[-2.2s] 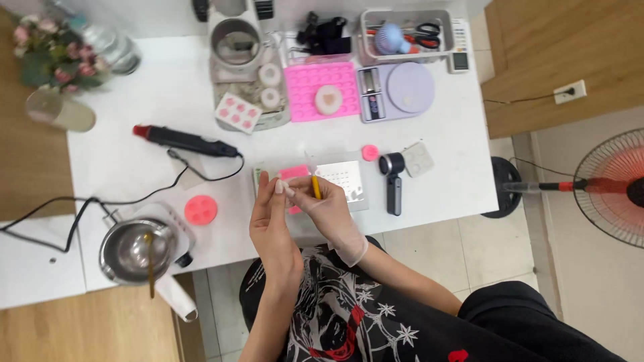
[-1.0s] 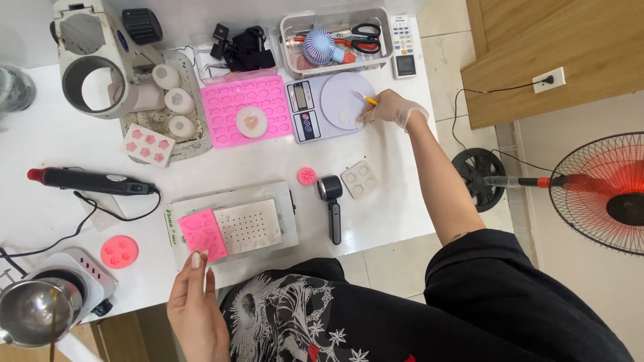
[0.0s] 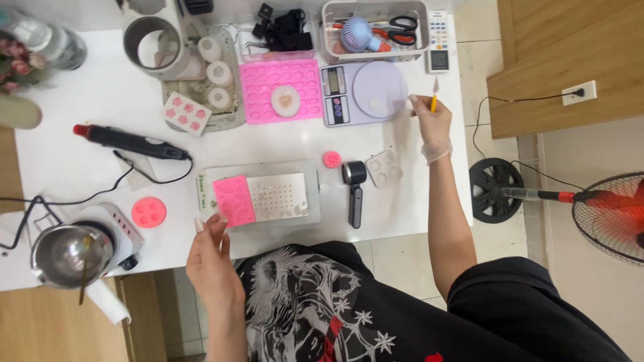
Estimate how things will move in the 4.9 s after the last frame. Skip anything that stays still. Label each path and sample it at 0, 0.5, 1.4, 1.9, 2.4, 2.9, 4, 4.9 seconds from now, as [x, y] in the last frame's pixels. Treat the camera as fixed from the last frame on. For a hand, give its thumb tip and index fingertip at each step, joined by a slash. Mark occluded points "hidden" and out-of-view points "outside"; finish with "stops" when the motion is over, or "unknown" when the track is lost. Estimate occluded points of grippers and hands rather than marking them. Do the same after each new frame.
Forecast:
yellow-handled craft knife: [434, 103] [383, 189] [368, 207] [364, 204] [365, 207] [342, 227] [196, 284] [142, 278]
small white wax piece: hidden [279, 214] [279, 214] [279, 214] [272, 219] [275, 257] [144, 276] [100, 279]
left hand: [201, 227]/[215, 224] [205, 238]/[227, 233] [281, 220]/[277, 206] [280, 224]/[273, 208] [277, 227]/[271, 225] [274, 259]/[278, 254] [142, 290]/[141, 273] [98, 294]/[96, 277]
right hand: [412, 99]/[412, 101] [364, 184]/[361, 181] [346, 202]/[346, 197] [342, 200]/[342, 195] [343, 203]/[341, 199] [318, 229]/[312, 220] [169, 279]/[174, 288] [122, 284]/[126, 273]

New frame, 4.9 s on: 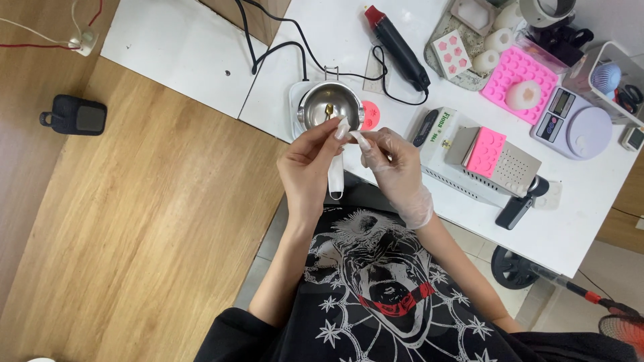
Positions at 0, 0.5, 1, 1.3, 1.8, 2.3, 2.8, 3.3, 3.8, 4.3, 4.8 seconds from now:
yellow-handled craft knife: [376, 151] [386, 149] [382, 148] [381, 150] [372, 149] [368, 148] [372, 144] [365, 147] [360, 138] [365, 135] [365, 134]
small white wax piece: [345, 125] [359, 126] [355, 127] [354, 128] [351, 127] [346, 125] [340, 129] [329, 123] [327, 126] [330, 125] [333, 120]
left hand: [335, 135]/[335, 120] [348, 138]/[354, 121] [345, 143]/[351, 124] [345, 144]/[350, 126] [344, 141]/[348, 124] [342, 138]/[342, 119] [336, 139]/[341, 126] [324, 125]/[332, 115] [319, 131]/[320, 124] [325, 129]/[322, 109] [327, 128]/[327, 110]
right hand: [360, 143]/[354, 135] [372, 139]/[366, 135] [366, 140]/[362, 137] [365, 139]/[362, 137] [362, 136]/[357, 142] [361, 134]/[355, 144] [361, 127]/[356, 140] [361, 131]/[353, 146] [356, 126]/[347, 137] [355, 123]/[346, 134] [351, 130]/[346, 130]

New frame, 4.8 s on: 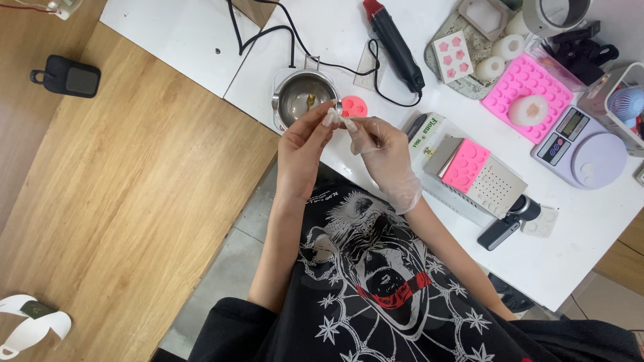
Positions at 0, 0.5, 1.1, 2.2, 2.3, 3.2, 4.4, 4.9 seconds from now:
right hand: [351, 126]/[346, 126] [350, 131]/[346, 117] [349, 129]/[347, 116] [347, 122]/[348, 112] [346, 122]/[347, 112] [344, 119]/[341, 121] stops

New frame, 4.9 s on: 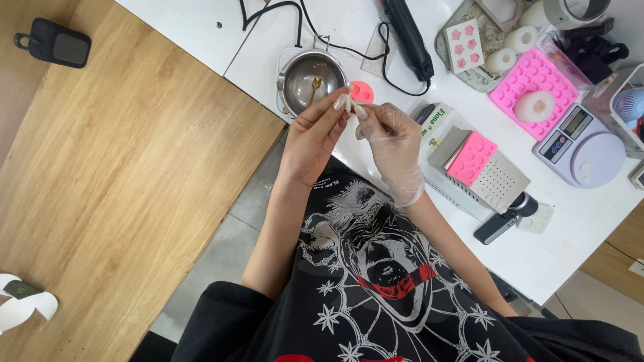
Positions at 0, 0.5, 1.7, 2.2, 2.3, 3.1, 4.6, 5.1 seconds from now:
yellow-handled craft knife: [378, 124] [378, 124] [367, 119] [367, 122] [367, 122] [365, 117] [401, 106] [443, 135]
small white wax piece: [347, 100] [348, 103] [331, 102] [336, 100] [336, 99] [336, 92] [390, 95] [449, 124]
left hand: [335, 107]/[342, 90] [336, 108]/[344, 94] [326, 100]/[330, 91] [326, 101]/[331, 93] [328, 102]/[334, 95] [329, 101]/[333, 85] [346, 108]/[346, 107] [396, 121]/[398, 104]
right hand: [360, 112]/[357, 108] [360, 113]/[356, 112] [353, 110]/[348, 113] [352, 113]/[348, 120] [352, 113]/[349, 121] [355, 107]/[348, 115] [381, 98]/[379, 110] [424, 126]/[419, 138]

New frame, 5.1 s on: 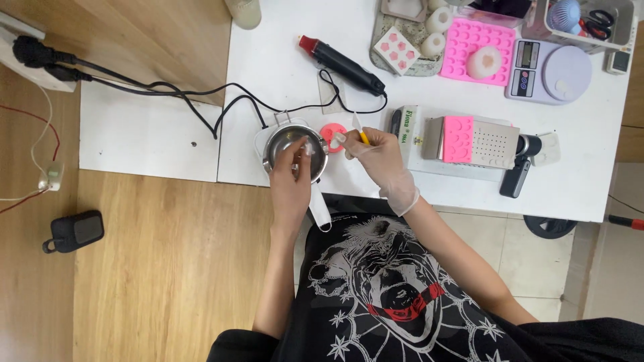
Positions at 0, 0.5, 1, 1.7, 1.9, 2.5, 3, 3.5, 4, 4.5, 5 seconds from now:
yellow-handled craft knife: [364, 138] [412, 132] [610, 105] [566, 104] [564, 106] [552, 133] [501, 169] [502, 167] [522, 168] [547, 145] [475, 99]
small white wax piece: [337, 139] [408, 130] [624, 88] [577, 89] [573, 92] [601, 82] [601, 82] [601, 82] [601, 82] hidden hidden
small white wax piece: hidden hidden hidden hidden hidden [494, 154] [494, 154] [505, 150] [524, 148] [561, 120] [475, 78]
left hand: [308, 152]/[304, 137] [367, 128]/[362, 135] [326, 131]/[325, 137] [376, 123]/[369, 136] [372, 132]/[366, 142] [385, 129]/[385, 135] [478, 168]/[476, 153] [466, 166]/[465, 156] [470, 168]/[468, 159] outside unknown
right hand: [344, 139]/[347, 150] [392, 135]/[389, 141] [586, 96]/[580, 101] [548, 93]/[547, 95] [546, 96]/[546, 97] [537, 123]/[529, 123] [483, 166]/[474, 164] [481, 158]/[476, 159] [501, 156]/[494, 157] [533, 121]/[525, 124] [458, 82]/[449, 80]

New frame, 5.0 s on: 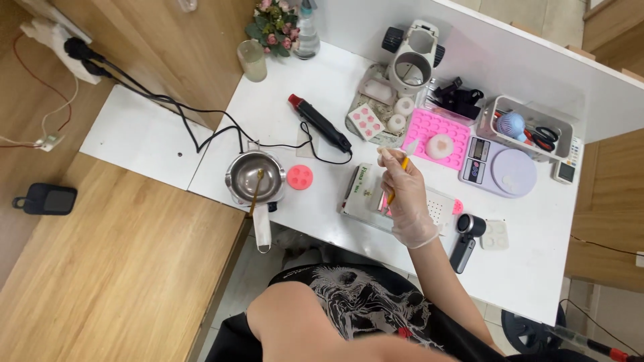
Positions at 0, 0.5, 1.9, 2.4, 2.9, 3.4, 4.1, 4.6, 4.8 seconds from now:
yellow-handled craft knife: [401, 171] [322, 175] [283, 174] [279, 173] [281, 170] [278, 169] [271, 170] [277, 165] [276, 164]
small white wax piece: [382, 154] [279, 155] [219, 151] [215, 150] [221, 151] [226, 151] stops
right hand: [387, 156]/[383, 154] [311, 148]/[304, 155] [268, 162]/[268, 175] [267, 163]/[265, 168] [268, 169]/[263, 155] [264, 169]/[258, 151] [264, 173]/[252, 157] [268, 169]/[262, 154] [266, 168]/[260, 153]

